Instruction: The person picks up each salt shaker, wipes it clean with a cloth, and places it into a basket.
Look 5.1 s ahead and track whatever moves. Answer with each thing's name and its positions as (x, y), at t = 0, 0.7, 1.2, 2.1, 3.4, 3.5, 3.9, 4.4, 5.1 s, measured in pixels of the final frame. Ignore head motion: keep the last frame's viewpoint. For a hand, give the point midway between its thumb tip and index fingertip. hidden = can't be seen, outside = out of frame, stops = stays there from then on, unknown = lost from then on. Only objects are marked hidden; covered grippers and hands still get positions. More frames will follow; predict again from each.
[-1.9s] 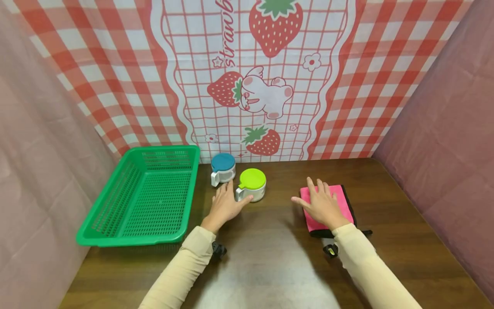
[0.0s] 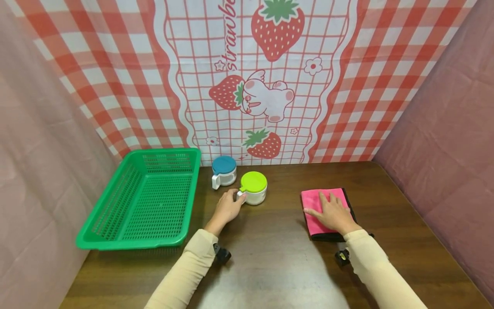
left hand: (246, 192) (246, 193) (245, 193) (247, 196) (251, 201) stops
right hand: (317, 200) (319, 201) (320, 203) (318, 207) (325, 202) (325, 204) (324, 207) (321, 201) (320, 202)

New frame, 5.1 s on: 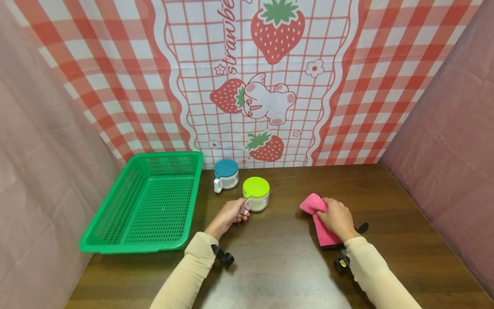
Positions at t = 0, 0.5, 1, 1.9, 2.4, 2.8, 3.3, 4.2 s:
pink cloth with black edge: (324, 221) (321, 221) (319, 221) (316, 219) (313, 218) (311, 217) (308, 215) (302, 216)
right hand: (323, 205) (319, 205) (317, 203) (316, 200) (314, 199) (312, 197) (308, 194) (301, 195)

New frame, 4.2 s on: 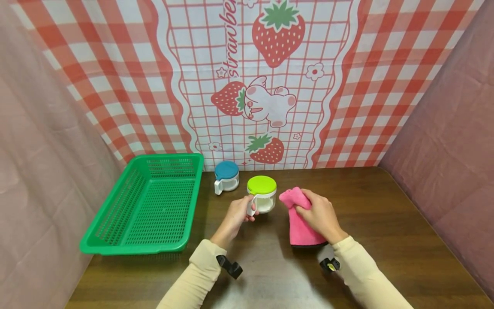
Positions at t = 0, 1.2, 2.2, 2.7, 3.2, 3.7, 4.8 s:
pink cloth with black edge: (302, 218) (294, 220) (287, 220) (283, 222) (282, 228) (283, 231) (279, 220)
right hand: (302, 197) (294, 198) (287, 199) (285, 201) (283, 209) (285, 211) (280, 201)

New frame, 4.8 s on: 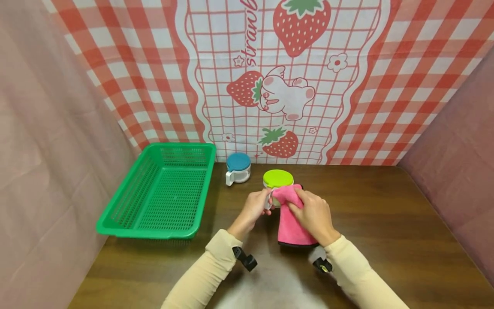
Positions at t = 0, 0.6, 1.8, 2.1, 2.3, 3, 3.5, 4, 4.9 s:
left hand: (275, 196) (272, 192) (271, 196) (270, 196) (268, 196) (267, 196) (270, 196) (268, 196) (264, 195)

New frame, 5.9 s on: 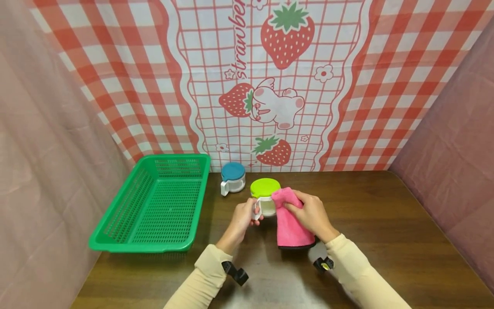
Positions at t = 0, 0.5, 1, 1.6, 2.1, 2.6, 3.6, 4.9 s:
pink cloth with black edge: (291, 219) (291, 226) (292, 231) (295, 228) (297, 220) (295, 220) (295, 228) (297, 220)
right hand: (290, 198) (289, 204) (288, 208) (292, 206) (295, 198) (293, 198) (291, 206) (294, 199)

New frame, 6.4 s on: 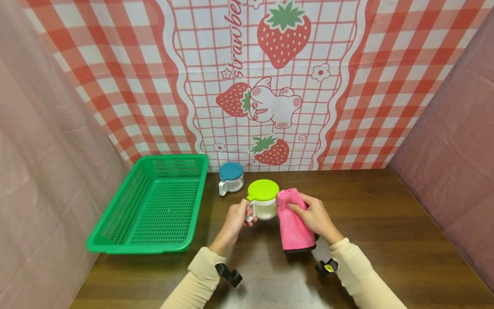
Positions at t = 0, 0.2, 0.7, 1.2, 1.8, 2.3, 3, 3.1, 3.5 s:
salt shaker with lime-green lid: (263, 199) (264, 199) (265, 201) (269, 206) (272, 217) (274, 224) (278, 237) (279, 239) (282, 243)
pink cloth with black edge: (294, 221) (292, 221) (294, 222) (300, 222) (303, 226) (305, 228) (303, 228) stops
left hand: (254, 209) (256, 209) (256, 212) (255, 215) (253, 222) (253, 226) (255, 230) (256, 230) (259, 232)
right hand: (292, 202) (291, 201) (291, 203) (296, 205) (296, 209) (297, 212) (293, 215) (291, 215) (281, 218)

